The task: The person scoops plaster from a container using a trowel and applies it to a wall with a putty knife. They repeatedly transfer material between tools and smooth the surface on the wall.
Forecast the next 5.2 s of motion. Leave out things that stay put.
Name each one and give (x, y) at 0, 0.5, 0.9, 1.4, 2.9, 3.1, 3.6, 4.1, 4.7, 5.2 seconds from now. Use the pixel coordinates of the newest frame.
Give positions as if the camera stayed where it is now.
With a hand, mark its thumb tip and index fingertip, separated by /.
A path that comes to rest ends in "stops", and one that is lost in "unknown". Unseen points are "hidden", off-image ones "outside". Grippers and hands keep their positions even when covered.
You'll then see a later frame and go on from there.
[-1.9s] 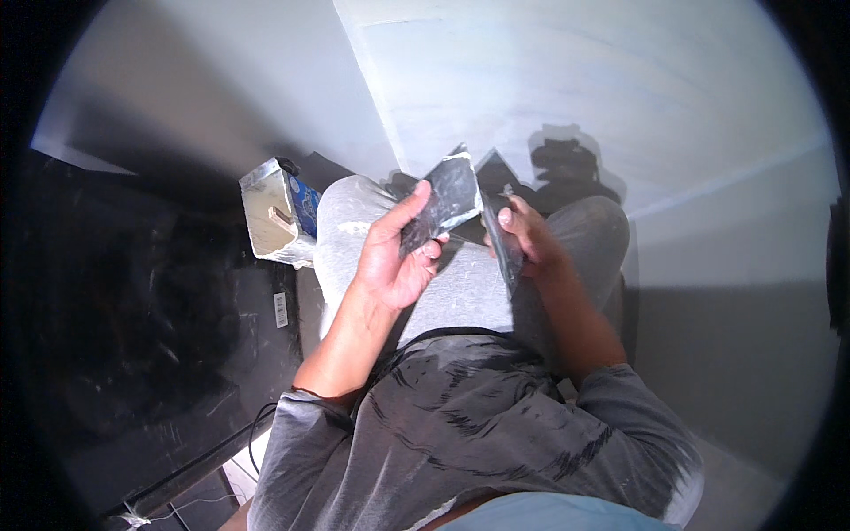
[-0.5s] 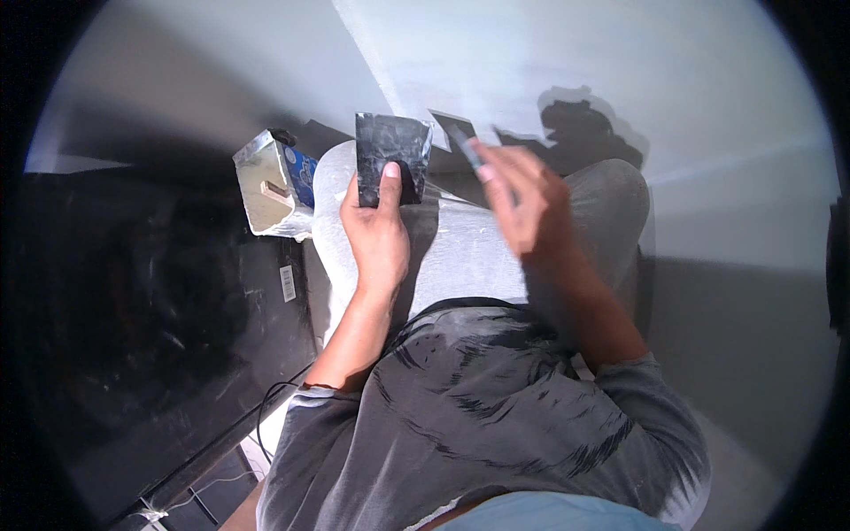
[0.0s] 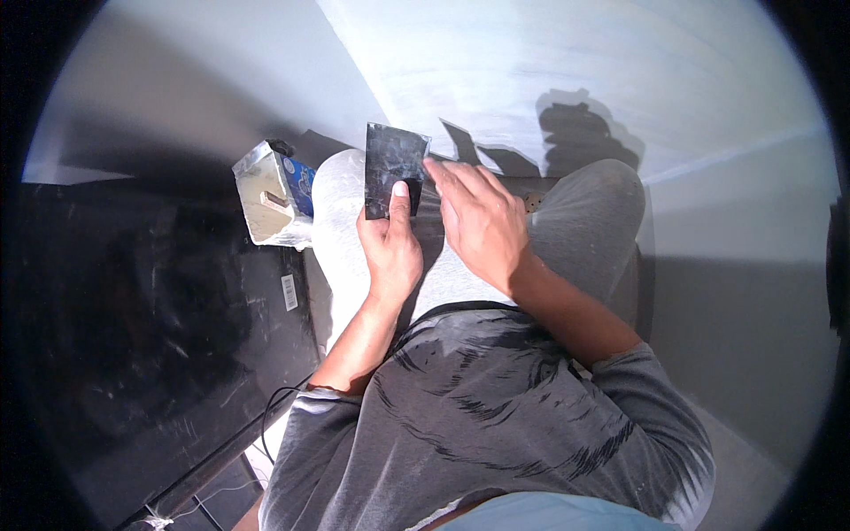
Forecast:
steel putty blade: (394, 166) (395, 165) (396, 165) (407, 167) (417, 186) (429, 187) (379, 198) (455, 222) (395, 183) (249, 256)
steel putty blade: (435, 163) (416, 182) (401, 197) hidden hidden (463, 125) (386, 263) (511, 132) (523, 156) (441, 195)
left hand: (404, 187)/(420, 190) (400, 184)/(414, 183) (403, 199)/(416, 196) (423, 206)/(437, 200) (425, 226)/(409, 150) (428, 231)/(413, 159) (377, 191)/(409, 194) (432, 192)/(454, 203) (377, 170)/(374, 202) (224, 259)/(227, 255)
right hand: (448, 195)/(433, 163) (454, 200)/(438, 166) (444, 229)/(422, 194) (441, 207)/(421, 171) (447, 174)/(436, 147) (479, 144)/(470, 118) (404, 308)/(367, 296) (535, 96)/(500, 106) (541, 132)/(528, 121) (461, 176)/(441, 166)

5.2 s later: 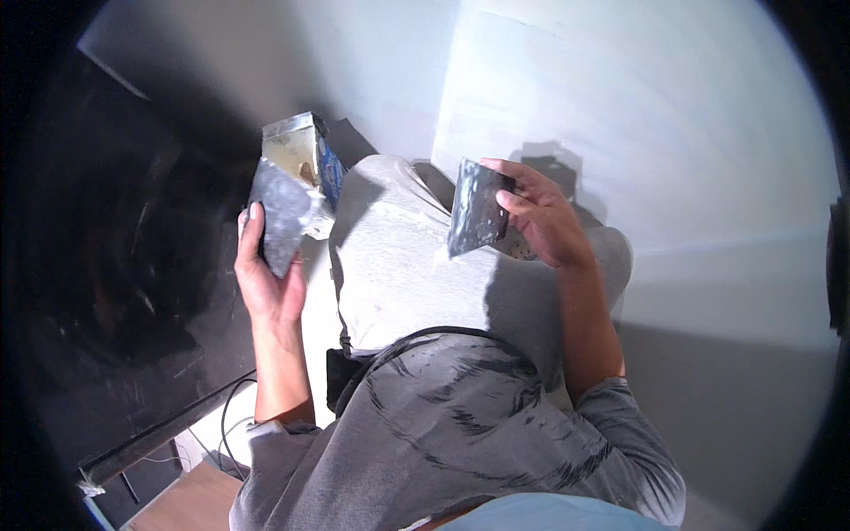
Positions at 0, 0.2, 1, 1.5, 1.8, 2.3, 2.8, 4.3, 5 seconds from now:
steel putty blade: (280, 212) (235, 252) (238, 269) (234, 264) (241, 239) (269, 192) (248, 194) (480, 247) (623, 199)
steel putty blade: (479, 207) (442, 226) (320, 182) (336, 188) (403, 165) (496, 208) (456, 263) (599, 314) (629, 269)
wooden stirring stick: (307, 175) (307, 175) (291, 161) (299, 168) (316, 121) (352, 141) (336, 183) (279, 186) (279, 186)
left hand: (253, 206)/(257, 204) (220, 259)/(224, 253) (223, 276)/(229, 253) (216, 262)/(221, 238) (216, 233)/(226, 212) (224, 188)/(255, 170) (206, 195)/(232, 170) (456, 198)/(485, 186) (615, 225)/(616, 198)
right hand: (500, 196)/(485, 184) (399, 174)/(388, 165) (271, 143)/(301, 144) (282, 142)/(315, 144) (328, 65)/(342, 83) (461, 91)/(440, 111) (441, 210)/(436, 191) (615, 297)/(594, 304) (640, 277)/(636, 271)

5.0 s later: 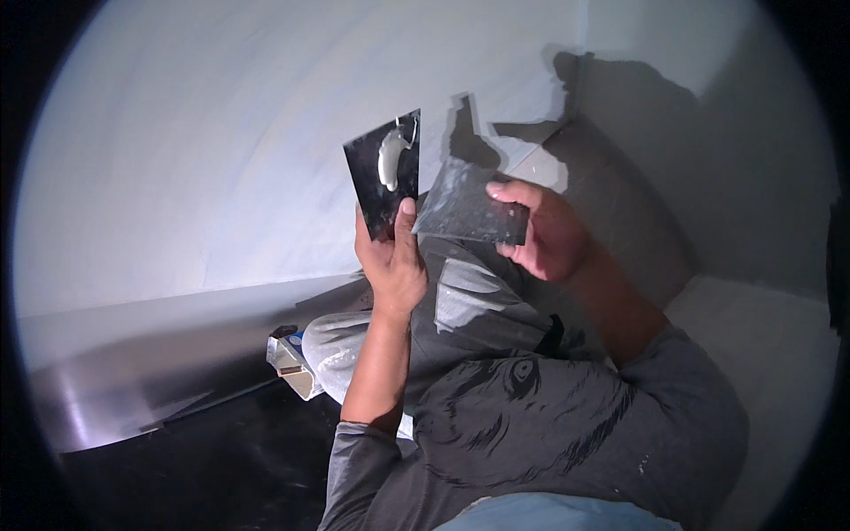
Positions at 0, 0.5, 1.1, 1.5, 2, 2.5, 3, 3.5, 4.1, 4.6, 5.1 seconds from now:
steel putty blade: (385, 173) (452, 212) (316, 290) (319, 305) (321, 314) (302, 308) (382, 256) (389, 228) (369, 247) (303, 322) (308, 322)
steel putty blade: (470, 204) (501, 222) (589, 67) (587, 32) (576, 24) (503, 79) (432, 157) (451, 186) (556, 104) (579, 38) (565, 41)
left hand: (404, 203)/(386, 176) (422, 238)/(457, 211) (330, 313)/(316, 297) (333, 329)/(318, 313) (337, 337)/(318, 318) (313, 337)/(300, 315) (360, 261)/(371, 254) (366, 234)/(367, 202) (354, 304)/(358, 255) (311, 339)/(287, 319) (313, 339)/(291, 319)
right hand: (496, 189)/(485, 189) (502, 204)/(487, 205) (587, 77)/(586, 63) (589, 44)/(590, 27) (575, 37)/(577, 16) (501, 99)/(508, 61) (437, 166)/(440, 151) (460, 202)/(448, 180) (557, 118)/(558, 114) (586, 52)/(586, 41) (561, 57)/(567, 31)

